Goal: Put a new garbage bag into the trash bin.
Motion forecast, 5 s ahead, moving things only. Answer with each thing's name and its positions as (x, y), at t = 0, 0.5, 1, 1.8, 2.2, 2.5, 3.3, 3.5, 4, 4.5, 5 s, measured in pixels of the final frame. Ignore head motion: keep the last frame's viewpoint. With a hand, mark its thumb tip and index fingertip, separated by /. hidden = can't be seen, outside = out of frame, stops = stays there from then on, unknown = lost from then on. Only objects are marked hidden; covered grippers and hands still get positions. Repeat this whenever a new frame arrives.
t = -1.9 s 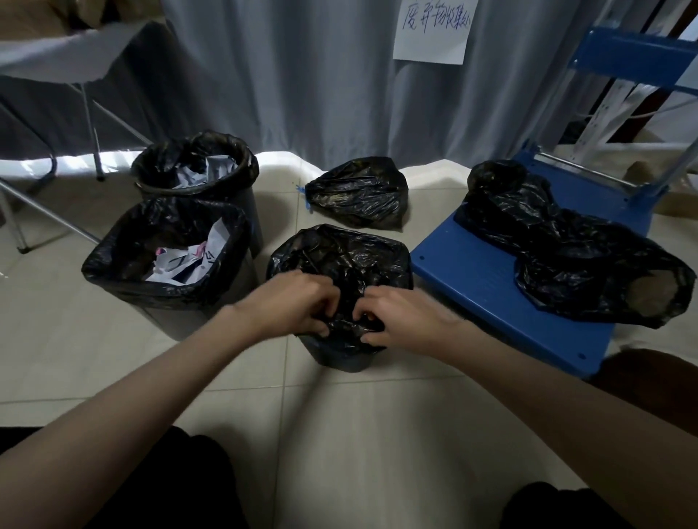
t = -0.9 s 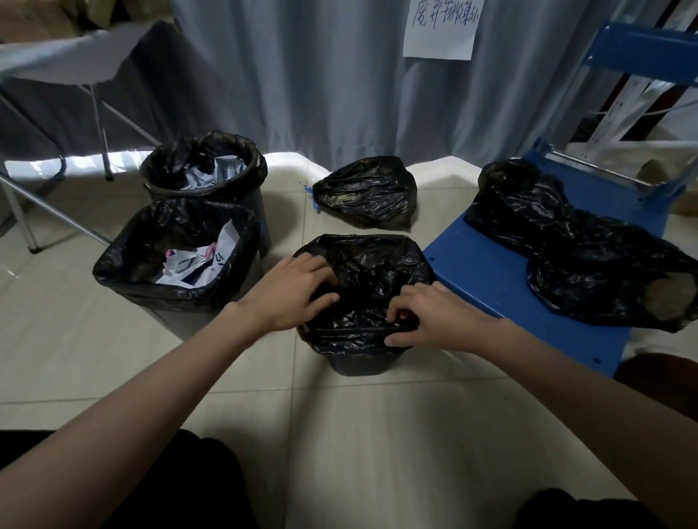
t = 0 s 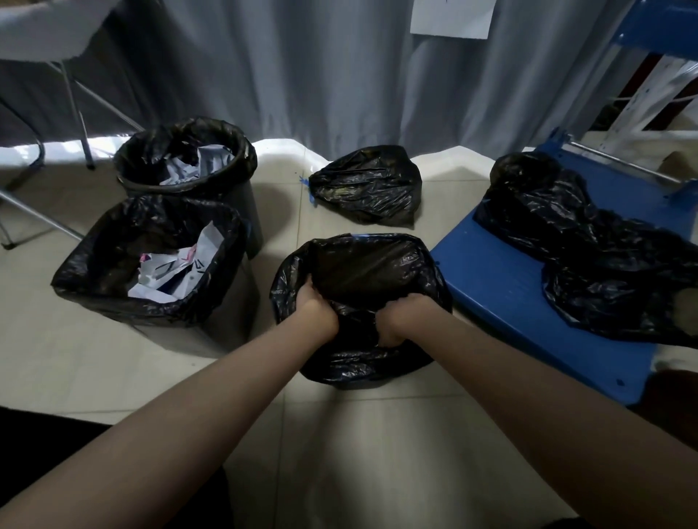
small dark rectangular trash bin: (360, 329) (364, 325) (363, 327) (361, 331) (357, 334) (358, 346) (353, 343) (350, 346) (345, 354) (343, 347) (347, 358)
empty black garbage bag: (360, 305) (364, 308) (363, 315) (361, 321) (358, 321) (356, 323) (348, 310) (346, 311) (340, 318) (341, 323) (347, 332)
left hand: (326, 312)/(334, 292) (322, 245)/(331, 229) (310, 246)/(325, 244) (312, 260)/(313, 257) (310, 263)/(311, 247) (435, 340)/(411, 335) (395, 354)/(395, 344) (381, 367)/(395, 333) (309, 400)/(313, 371) (316, 409)/(301, 411) (276, 357)/(292, 344)
right hand: (377, 338)/(381, 321) (413, 245)/(413, 233) (421, 245)/(419, 241) (421, 284)/(434, 281) (453, 332)/(453, 329) (445, 335)/(447, 342) (439, 371)/(436, 371) (439, 321)/(441, 314) (370, 353)/(367, 350) (386, 349)/(375, 358) (426, 336)/(410, 349)

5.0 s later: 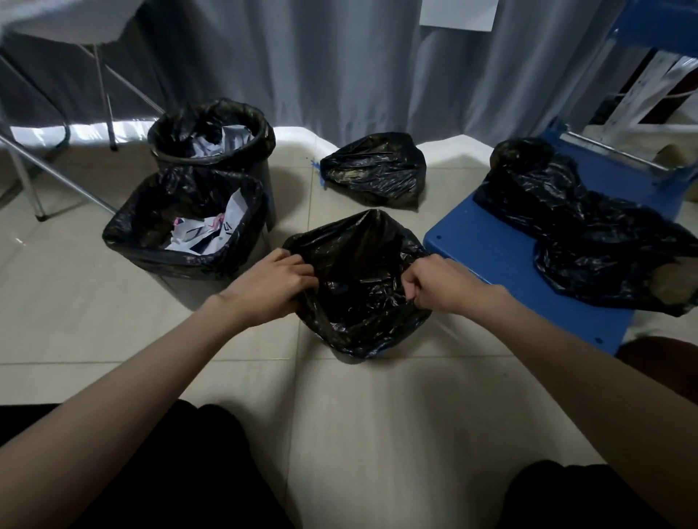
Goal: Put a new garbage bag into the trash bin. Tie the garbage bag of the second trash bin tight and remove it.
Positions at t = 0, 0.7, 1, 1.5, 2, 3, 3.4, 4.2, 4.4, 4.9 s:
small dark rectangular trash bin: (358, 305) (357, 303) (359, 299) (364, 298) (360, 305) (358, 285) (346, 245) (322, 184) (323, 181) (321, 177)
empty black garbage bag: (358, 284) (358, 282) (359, 287) (365, 284) (362, 283) (357, 259) (345, 214) (320, 159) (320, 155) (320, 153)
gray rectangular trash bin: (196, 247) (196, 247) (196, 247) (196, 247) (196, 247) (196, 247) (196, 247) (196, 247) (196, 247) (210, 254)
left hand: (296, 304)/(310, 294) (347, 298)/(327, 281) (349, 315)/(349, 285) (357, 303)/(347, 292) (312, 272)/(301, 256) (362, 296)/(353, 290) (308, 248)/(317, 233) (315, 204)/(292, 162) (313, 196)/(292, 158) (232, 182)/(217, 151)
right hand: (427, 288)/(412, 298) (365, 296)/(388, 285) (364, 305)/(375, 290) (359, 298)/(373, 304) (419, 270)/(429, 271) (424, 261)/(431, 257) (384, 273)/(385, 225) (349, 203)/(351, 160) (342, 201)/(348, 159) (277, 194)/(287, 189)

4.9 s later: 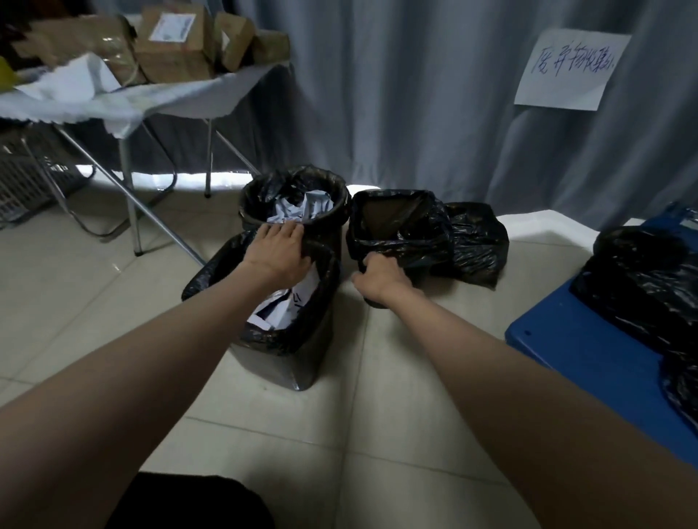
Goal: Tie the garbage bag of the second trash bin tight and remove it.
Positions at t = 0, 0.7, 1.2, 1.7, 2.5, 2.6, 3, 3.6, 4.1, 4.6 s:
gray rectangular trash bin: (275, 319) (275, 321) (340, 361) (477, 434) (504, 449) stops
black drawstring garbage bag with paper waste: (265, 290) (276, 290) (345, 330) (473, 398) (472, 404) (471, 404) (470, 404) (465, 403) (471, 402) (469, 411)
left hand: (310, 254)/(300, 222) (240, 290)/(214, 264) (303, 298)/(295, 273) (422, 327)/(425, 300) (419, 308)/(422, 308) (421, 305)/(422, 306) (462, 318)/(449, 313) (414, 298)/(402, 310) (420, 301)/(418, 305) (419, 304)/(420, 314)
right hand: (353, 272)/(363, 265) (311, 301)/(334, 282) (401, 332)/(419, 306) (542, 420)/(560, 395) (567, 338)/(553, 357) (564, 344)/(552, 354) (558, 343)/(551, 364) (560, 355)/(541, 356) (550, 315)/(549, 332) (541, 333)/(540, 334)

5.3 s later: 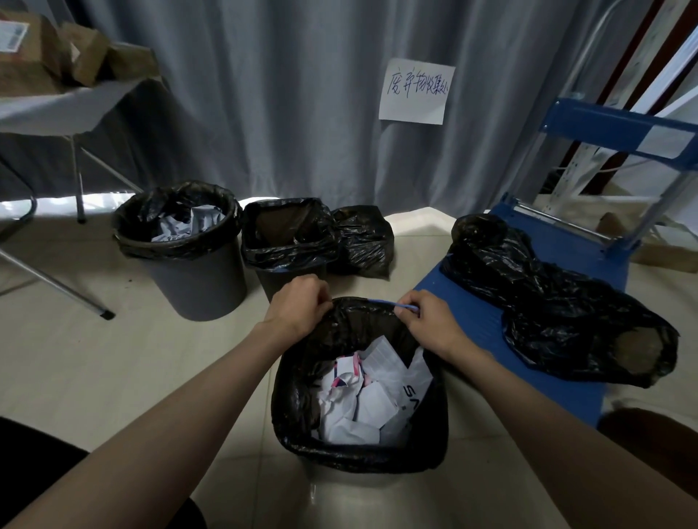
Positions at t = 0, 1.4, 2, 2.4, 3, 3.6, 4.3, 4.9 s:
black drawstring garbage bag with paper waste: (361, 385) (360, 391) (358, 388) (358, 385) (360, 384) (359, 385) (361, 391) (345, 343)
left hand: (331, 301)/(328, 301) (327, 312)/(329, 307) (327, 312)/(318, 306) (340, 299)/(327, 298) (326, 303)/(319, 298) (318, 346)/(306, 324) (295, 377)/(282, 362) (280, 334)/(275, 326)
right hand: (397, 307)/(397, 312) (386, 311)/(378, 308) (402, 311)/(383, 302) (401, 314)/(399, 308) (432, 317)/(434, 318) (447, 364)/(456, 362) (433, 386)/(450, 392) (419, 349)/(418, 352)

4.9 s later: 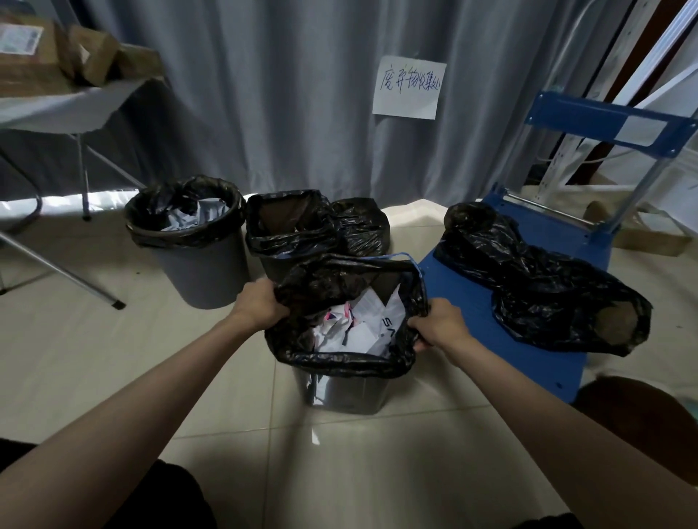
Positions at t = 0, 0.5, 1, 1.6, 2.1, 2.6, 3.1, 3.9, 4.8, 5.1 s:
black drawstring garbage bag with paper waste: (347, 316) (346, 318) (346, 301) (342, 304) (348, 303) (348, 307) (344, 317) stops
left hand: (287, 309)/(282, 303) (275, 340)/(268, 329) (274, 285)/(261, 276) (332, 357)/(341, 331) (350, 353)/(349, 351) (374, 281)/(369, 280) (381, 270)/(392, 229) (392, 235)/(391, 239) (378, 243)/(379, 234) (364, 266)/(361, 263)
right hand: (414, 320)/(413, 322) (410, 344)/(413, 342) (426, 303)/(438, 298) (407, 299)/(401, 299) (420, 288)/(431, 299) (418, 270)/(433, 258) (410, 274)/(405, 276) (410, 291)/(414, 290) (390, 243)/(386, 252) (406, 237)/(399, 242)

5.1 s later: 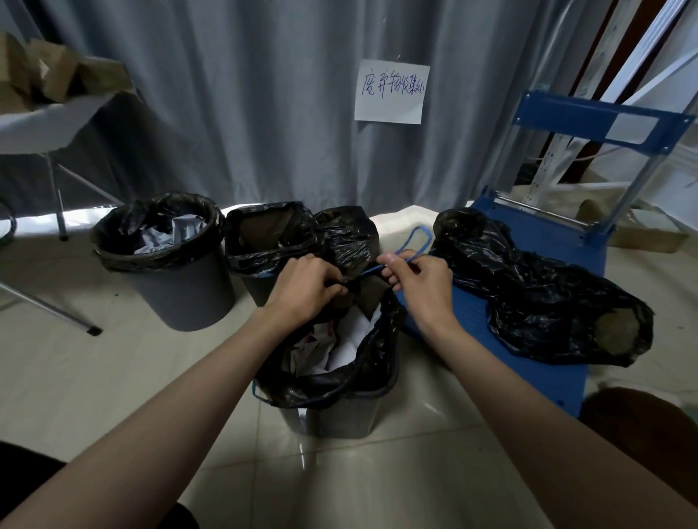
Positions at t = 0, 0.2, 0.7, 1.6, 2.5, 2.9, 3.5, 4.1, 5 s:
black drawstring garbage bag with paper waste: (329, 340) (331, 337) (323, 339) (329, 328) (331, 328) (330, 351) (318, 354) (318, 342) (321, 339)
left hand: (345, 287)/(342, 284) (340, 290)/(336, 281) (311, 331)/(302, 328) (295, 319)/(291, 325) (299, 345)/(295, 325) (283, 351)/(272, 349) (319, 322)/(308, 331) (300, 305)/(291, 318) (297, 300)/(294, 309)
right hand: (388, 255)/(381, 261) (395, 256)/(392, 254) (336, 322)/(350, 334) (314, 351)/(320, 350) (314, 313)/(308, 315) (340, 259)/(331, 260) (309, 266)/(313, 246) (330, 345)/(335, 354) (368, 226)/(361, 233)

